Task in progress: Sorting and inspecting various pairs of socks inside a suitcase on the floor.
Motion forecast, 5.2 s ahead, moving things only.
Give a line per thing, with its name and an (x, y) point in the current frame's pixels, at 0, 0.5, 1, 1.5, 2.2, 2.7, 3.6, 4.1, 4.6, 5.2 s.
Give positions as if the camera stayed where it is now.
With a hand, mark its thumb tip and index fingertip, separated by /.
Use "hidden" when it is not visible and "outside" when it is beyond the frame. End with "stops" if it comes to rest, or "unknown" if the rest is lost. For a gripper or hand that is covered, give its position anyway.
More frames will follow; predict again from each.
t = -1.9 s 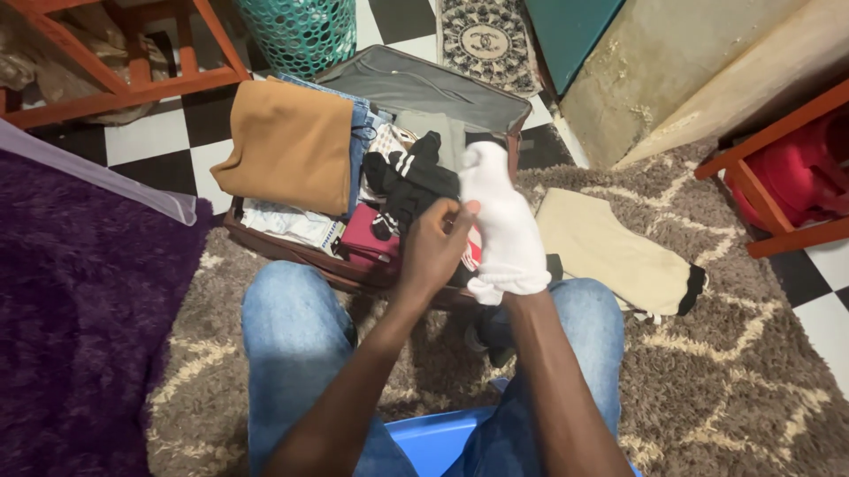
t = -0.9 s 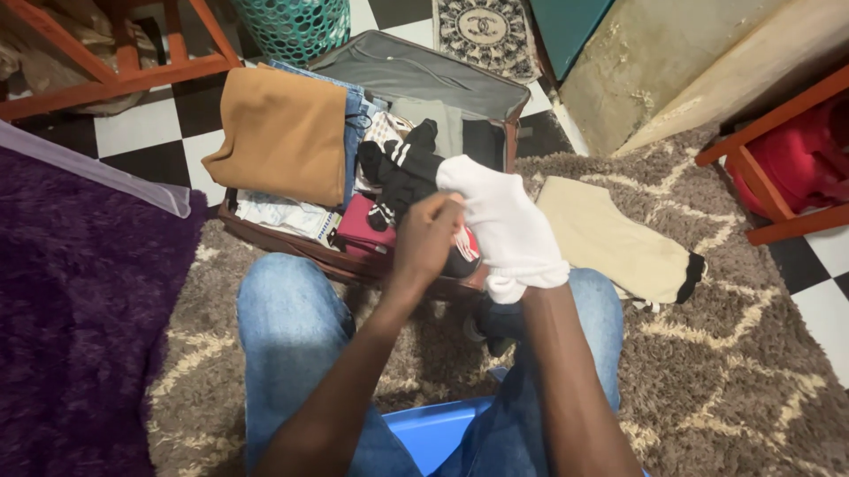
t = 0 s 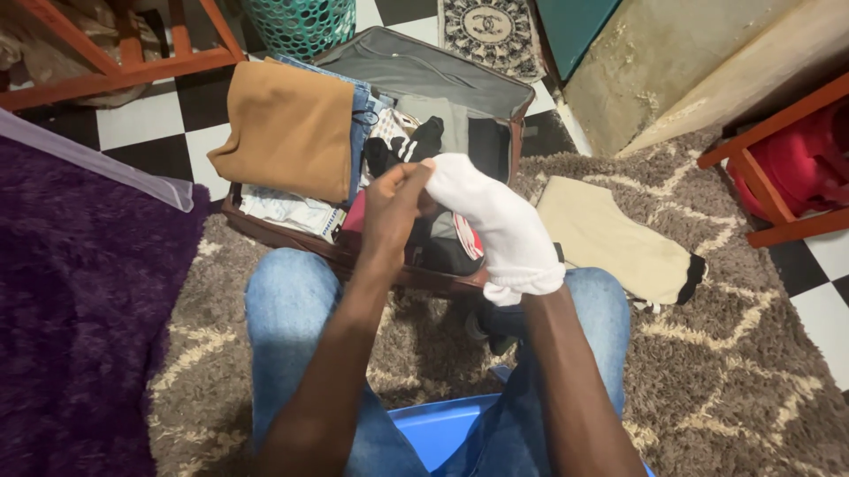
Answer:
white IZOD sock: (504, 225) (505, 226) (488, 230) (442, 231) (416, 236) (390, 168) (452, 151) (442, 133) (445, 144) (451, 149)
left hand: (423, 163)/(432, 172) (430, 169)/(444, 164) (421, 166)/(436, 163) (365, 131)/(378, 127) (333, 116)/(339, 117) (344, 89)/(354, 85) (441, 148)/(419, 139) (429, 145)/(418, 134) (432, 136)/(421, 126) (433, 136)/(429, 125)
right hand: (437, 188)/(417, 179) (450, 191)/(433, 171) (456, 209)/(435, 195) (451, 235)/(432, 234) (433, 272)/(423, 257) (495, 208)/(477, 201) (453, 143)/(446, 138) (459, 131)/(445, 133) (451, 151)/(461, 139) (469, 149)/(470, 140)

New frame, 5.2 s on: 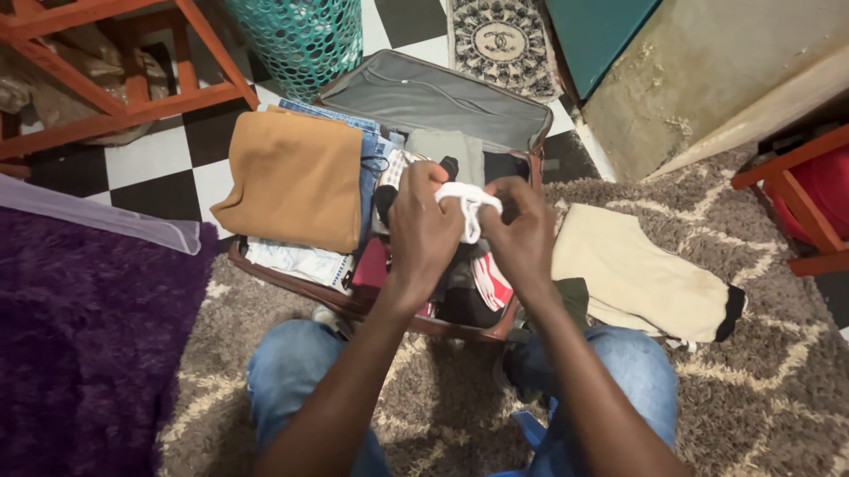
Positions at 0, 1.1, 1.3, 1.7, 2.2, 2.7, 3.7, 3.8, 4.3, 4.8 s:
white IZOD sock: (468, 207) (475, 224) (471, 230) (481, 212) (470, 207) (476, 218) (491, 221) (492, 221) (490, 212) (472, 222)
left hand: (448, 195)/(443, 182) (446, 195)/(447, 190) (439, 180)/(448, 178) (435, 188)/(441, 202) (443, 210)/(448, 207) (445, 217)/(447, 215) (472, 223)/(458, 207) (484, 223)/(461, 206) (463, 197)/(454, 185) (436, 187)/(428, 183)
right hand: (489, 206)/(489, 195) (455, 225)/(461, 205) (449, 251)/(453, 225) (463, 220)/(464, 197) (465, 225)/(459, 207) (479, 231)/(476, 220) (482, 218)/(478, 218) (483, 218)/(478, 220) (471, 216)/(481, 216) (470, 245)/(481, 238)

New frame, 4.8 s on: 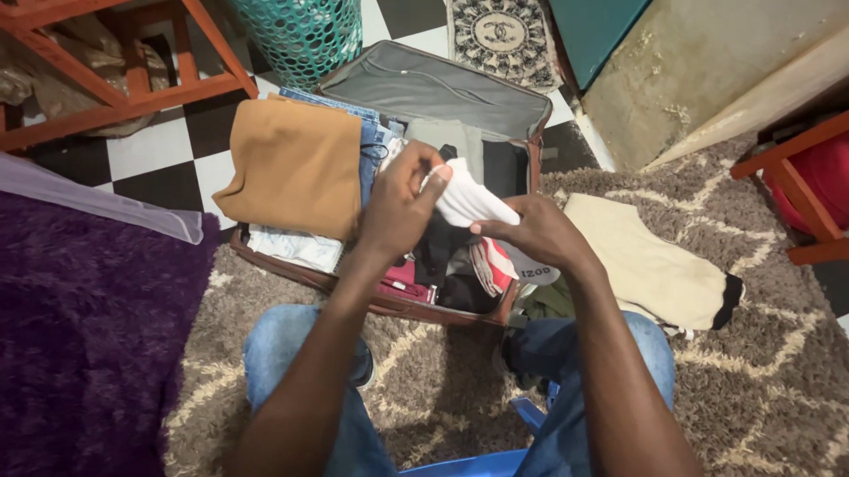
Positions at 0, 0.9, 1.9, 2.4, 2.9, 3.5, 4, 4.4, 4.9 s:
white IZOD sock: (478, 207) (479, 198) (495, 198) (492, 193) (485, 183) (503, 185) (492, 201) (487, 205) (496, 213)
left hand: (442, 170)/(434, 166) (452, 187)/(447, 183) (471, 178)/(458, 174) (468, 174)/(469, 180) (485, 180)/(471, 167) (490, 199)/(499, 186) (488, 227)/(490, 199) (485, 227)/(481, 212) (491, 191)/(484, 191)
right hand: (475, 230)/(486, 224) (497, 205)/(490, 182) (509, 176)/(498, 160) (493, 196)/(495, 175) (496, 185)/(509, 181) (514, 192)/(515, 178) (506, 199)/(506, 191) (502, 192)/(498, 204) (496, 191)/(494, 183)

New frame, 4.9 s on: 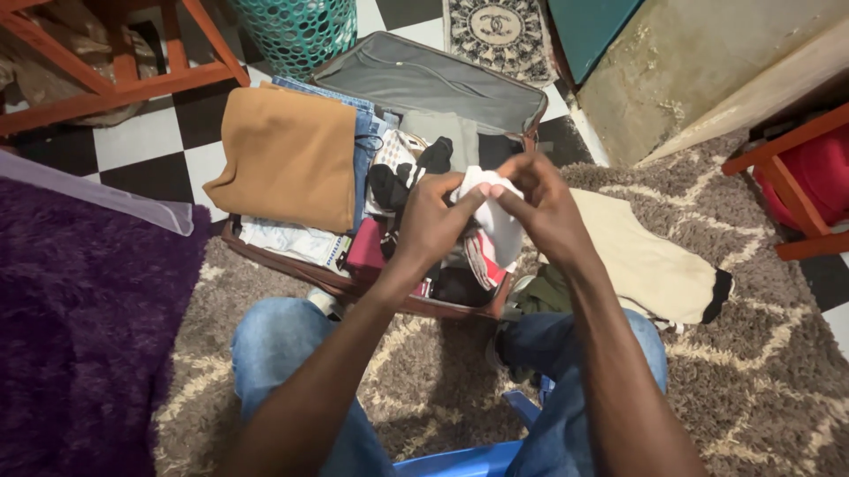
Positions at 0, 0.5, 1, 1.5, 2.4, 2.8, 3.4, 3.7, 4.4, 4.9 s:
white IZOD sock: (494, 212) (483, 197) (471, 192) (502, 204) (501, 212) (497, 216) (487, 213) (482, 232) (518, 223) (474, 235)
left hand: (489, 189)/(482, 190) (460, 172)/(472, 188) (445, 163)/(453, 176) (477, 195)/(478, 179) (459, 172)/(468, 161) (477, 201)/(463, 175) (477, 191)/(476, 182) (478, 192)/(474, 184) (484, 185)/(486, 173) (483, 206)/(477, 186)
right hand: (494, 190)/(492, 182) (471, 224)/(472, 205) (476, 219)/(480, 200) (493, 189)/(487, 183) (501, 196)/(492, 157) (490, 201)/(482, 182) (488, 205)/(487, 179) (481, 197)/(479, 170) (506, 195)/(497, 196) (481, 208)/(486, 183)

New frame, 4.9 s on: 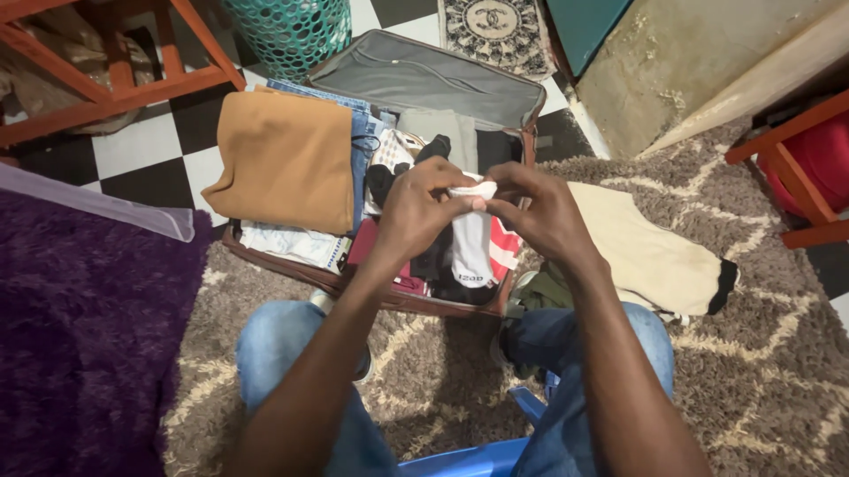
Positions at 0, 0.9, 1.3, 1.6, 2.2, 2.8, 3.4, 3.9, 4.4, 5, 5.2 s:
white IZOD sock: (472, 232) (454, 233) (462, 228) (483, 197) (562, 199) (707, 207) (611, 243) (593, 247) (557, 224) stops
left hand: (481, 203)/(474, 183) (463, 222)/(473, 209) (465, 191)/(458, 195) (466, 178)/(470, 152) (542, 209)/(537, 186) (621, 213)/(616, 207) (579, 262)/(579, 258) (553, 274)/(555, 280) (577, 278)/(576, 286) (549, 235)/(546, 234) (492, 213)/(491, 209)
right hand: (479, 204)/(483, 179) (478, 220)/(480, 208) (470, 205)/(479, 202) (512, 184)/(509, 163) (569, 147)/(544, 150) (690, 200)/(680, 194) (596, 241)/(579, 241) (574, 252)/(572, 242) (564, 246)/(556, 254) (617, 134)/(595, 143) (521, 158)/(508, 164)

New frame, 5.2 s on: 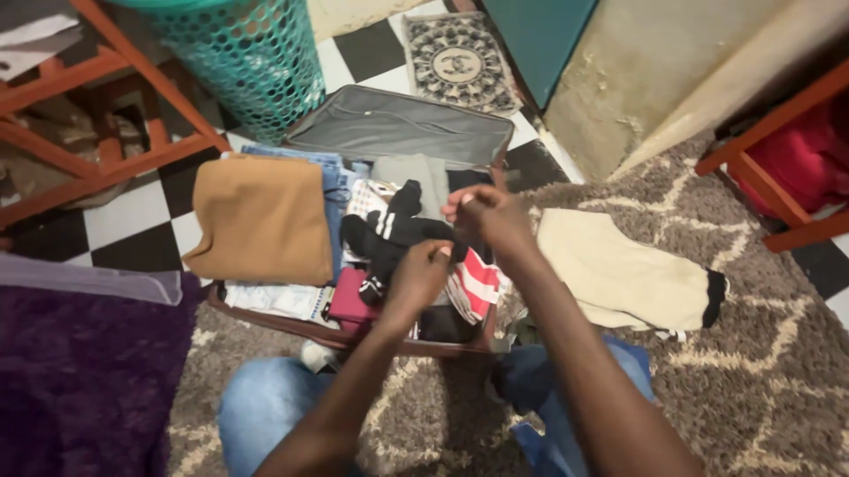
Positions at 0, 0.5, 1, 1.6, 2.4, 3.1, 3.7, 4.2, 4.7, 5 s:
black sock with white stripes: (418, 231) (418, 240) (395, 241) (446, 216) (436, 233) (432, 232) (429, 239) (440, 255) (453, 270) (437, 274)
black sock with white stripes: (377, 278) hidden hidden (388, 269) (377, 233) (378, 222) (404, 251) (420, 267) (437, 278) (419, 287)
left hand: (447, 249)/(448, 244) (388, 249)/(402, 249) (371, 206)/(379, 203) (390, 259)/(391, 257) (372, 200)/(377, 199) (371, 204)/(375, 198) (411, 216)/(410, 212) (412, 224)/(422, 217) (467, 294)/(470, 305) (430, 279)/(427, 268)
right hand: (465, 198)/(455, 204) (422, 241)/(428, 230) (399, 217)/(408, 219) (451, 189)/(453, 180) (434, 198)/(422, 187) (431, 207)/(430, 189) (419, 213)/(415, 201) (434, 225)/(439, 215) (461, 255)/(467, 247) (431, 282)/(438, 274)

